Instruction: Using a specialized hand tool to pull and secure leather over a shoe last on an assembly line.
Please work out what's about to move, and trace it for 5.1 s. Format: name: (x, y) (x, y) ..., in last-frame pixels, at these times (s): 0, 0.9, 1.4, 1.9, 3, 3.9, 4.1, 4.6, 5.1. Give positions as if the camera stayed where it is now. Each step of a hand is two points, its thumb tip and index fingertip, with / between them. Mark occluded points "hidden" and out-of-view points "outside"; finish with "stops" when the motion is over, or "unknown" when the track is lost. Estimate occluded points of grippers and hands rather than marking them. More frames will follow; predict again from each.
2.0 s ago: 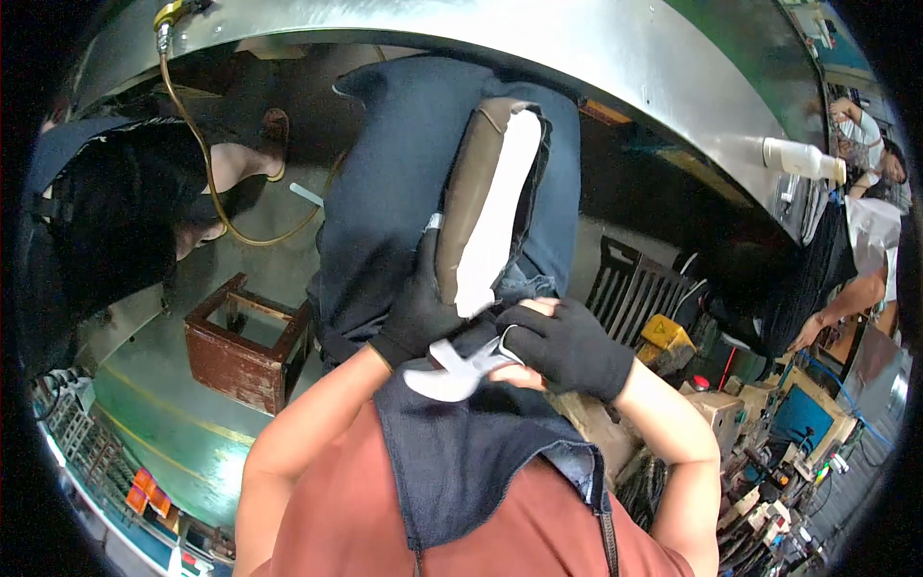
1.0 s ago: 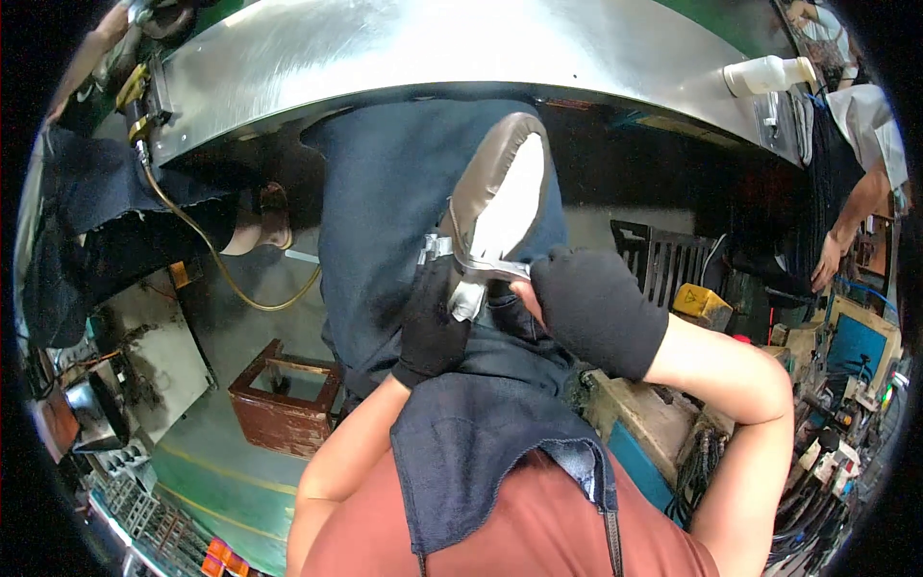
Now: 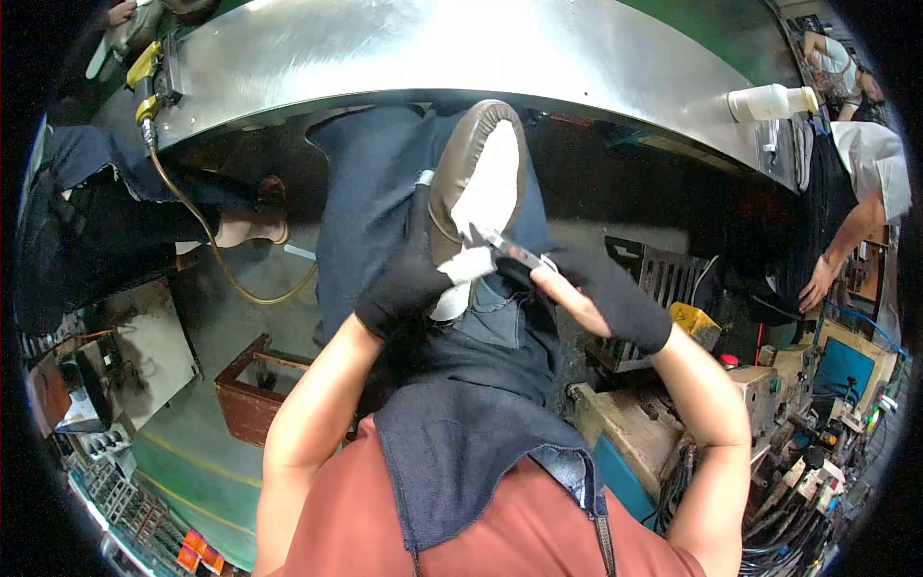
metal lasting pliers: (519, 254) (480, 356) (556, 261) (510, 246) (518, 271) (533, 270) (532, 273) (528, 253) (528, 241)
brown leather shoe on last: (473, 202) (489, 208) (486, 213) (491, 216) (470, 28) outside stops
left hand: (483, 250)/(440, 177) (494, 247)/(460, 183) (468, 196)/(453, 179) (501, 263)/(467, 183) outside outside outside outside outside
right hand: (531, 276)/(548, 289) (519, 316)/(543, 287) (560, 282)/(568, 298) (533, 262)/(541, 253) (525, 282)/(502, 312) (545, 276)/(508, 309) (545, 279)/(508, 312) (541, 258)/(501, 299) (540, 249)/(505, 281)

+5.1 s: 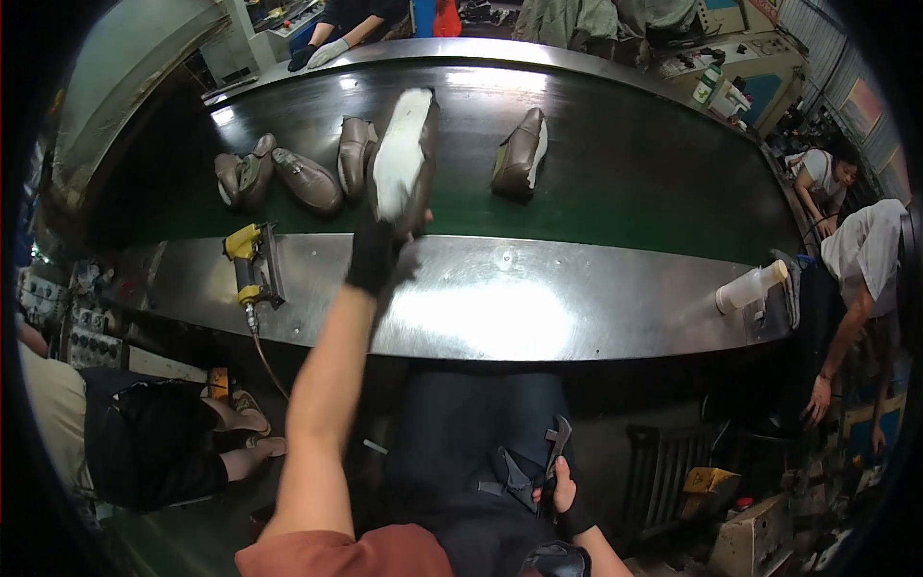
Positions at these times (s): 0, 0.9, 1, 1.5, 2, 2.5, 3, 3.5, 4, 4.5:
metal lasting pliers: (555, 452) (560, 429) (552, 446) (544, 436) (531, 437) (537, 439) hidden hidden hidden hidden
brown leather shoe on last: (404, 159) (502, 455) (496, 448) (502, 439) (492, 445) (502, 448) (491, 508) (488, 507) (480, 504) (492, 510)
left hand: (395, 207)/(409, 199) (520, 433)/(527, 403) (519, 407)/(519, 386) (485, 365)/(524, 378) (480, 372)/(517, 392) (498, 373)/(529, 393) (460, 479)/(494, 456) (528, 542)/(499, 490) (506, 534)/(481, 498) (455, 469)/(452, 435)
right hand: (564, 458)/(537, 480) (567, 446)/(533, 475) (557, 465)/(528, 490) (557, 441)/(534, 455) (539, 457)/(535, 475) (543, 460)/(534, 460) (491, 544)/(485, 535) (522, 575)/(518, 554) (513, 572)/(511, 555) (518, 548)/(503, 533)

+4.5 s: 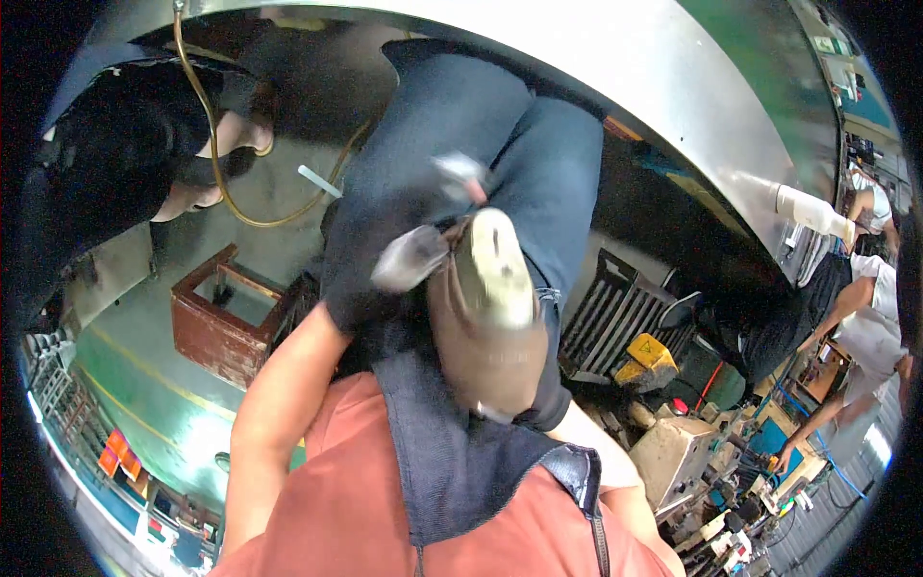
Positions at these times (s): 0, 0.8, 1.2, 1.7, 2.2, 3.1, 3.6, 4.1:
metal lasting pliers: hidden (573, 186) (534, 223) (553, 201) (512, 207) (495, 265) (529, 297) (446, 397)
brown leather shoe on last: (487, 314) (498, 215) (489, 211) (481, 209) (494, 197) (474, 218) (490, 210) (496, 221)
left hand: (445, 220)/(453, 161) (468, 239)/(476, 181) (446, 223)/(453, 162) (451, 197)/(463, 149) (491, 239)/(461, 164) (472, 222)/(457, 163) (453, 290)/(438, 252) (467, 322)/(448, 242)
right hand: (486, 375)/(473, 345) (583, 210)/(576, 236) (545, 253)/(561, 268) (568, 234)/(584, 255) (527, 228)/(548, 236) (552, 311)/(576, 291) (541, 326)/(548, 334) (463, 422)/(483, 382)

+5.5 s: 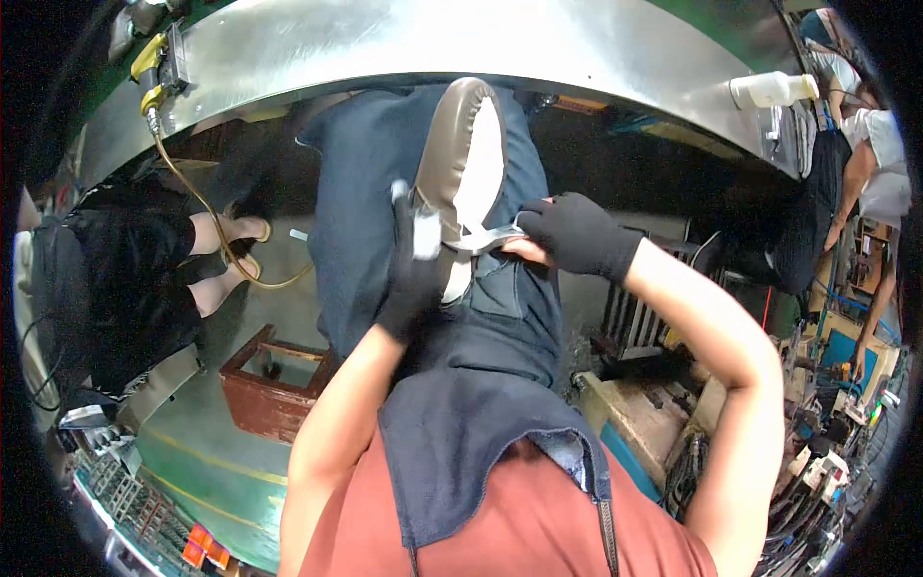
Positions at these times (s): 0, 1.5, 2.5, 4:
metal lasting pliers: (487, 239) (448, 335) (496, 225) (525, 246)
brown leather shoe on last: (461, 185) (474, 187) (463, 181) outside
left hand: (452, 234)/(445, 207) (497, 231)/(472, 166) (472, 221)/(455, 181) (546, 171)/(553, 125)
right hand: (508, 251)/(532, 232) (519, 305)/(534, 274) (556, 255)/(558, 233) (533, 254)/(510, 294)

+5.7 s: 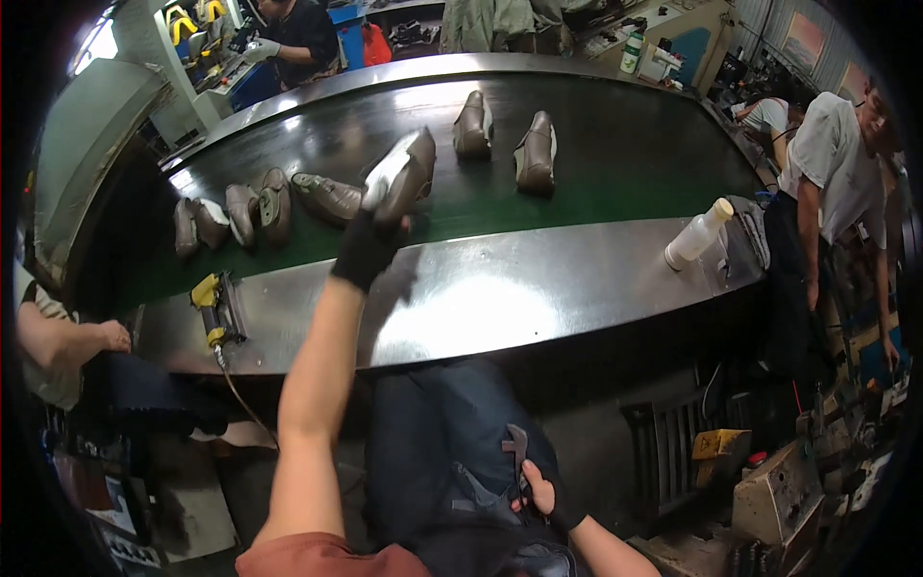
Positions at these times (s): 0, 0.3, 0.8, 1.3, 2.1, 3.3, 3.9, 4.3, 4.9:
metal lasting pliers: (518, 462) (529, 455) (503, 407) (454, 438) hidden (459, 444) (479, 482) (481, 503) (504, 497)
brown leather shoe on last: (399, 176) (367, 413) (416, 491) (427, 471) (465, 520) (439, 462) (452, 458) (459, 456) (449, 461)
left hand: (421, 234)/(421, 216) (388, 421)/(388, 391) (456, 426)/(452, 392) (432, 372)/(458, 383) (486, 557)/(450, 490) (439, 455)/(441, 435) (438, 509)/(444, 494) (462, 494)/(470, 479) (471, 520)/(474, 502)
right hand: (529, 463)/(514, 465) (538, 459)/(521, 458) (512, 424)/(487, 460) (470, 445)/(462, 471) outside/(497, 559) (472, 454)/(500, 446) (492, 509)/(505, 501) (501, 515)/(518, 507) (520, 509)/(535, 505)

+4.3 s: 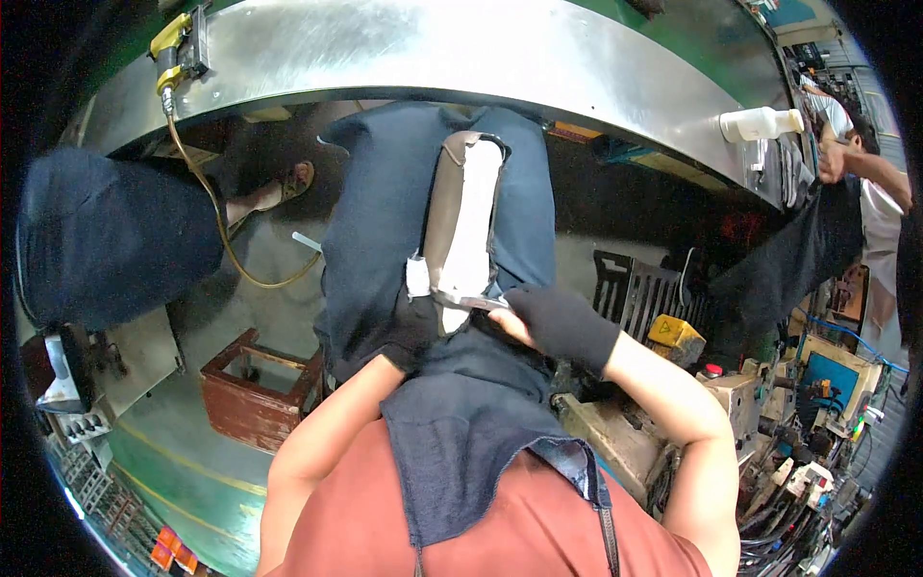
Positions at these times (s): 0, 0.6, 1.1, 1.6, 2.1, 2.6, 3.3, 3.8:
metal lasting pliers: (473, 303) (510, 299) (479, 334) (591, 293) (508, 267) (510, 255) (493, 279) (532, 223)
brown leather shoe on last: (464, 231) (459, 232) (470, 228) (416, 219) (508, 215) (501, 189) (482, 207) (507, 190)
left hand: (440, 290)/(450, 273) (451, 325)/(458, 301) (462, 315)/(430, 262) (413, 199)/(377, 138) (476, 286)/(453, 238) (476, 223)/(454, 183) (448, 220)/(451, 180) (482, 189)/(471, 168)
right hand: (498, 324)/(515, 318) (532, 319)/(543, 319) (503, 349)/(514, 326) (582, 327)/(581, 340) (530, 287)/(553, 289) (538, 274)/(554, 269) (510, 298)/(523, 299) (533, 241)/(552, 241)

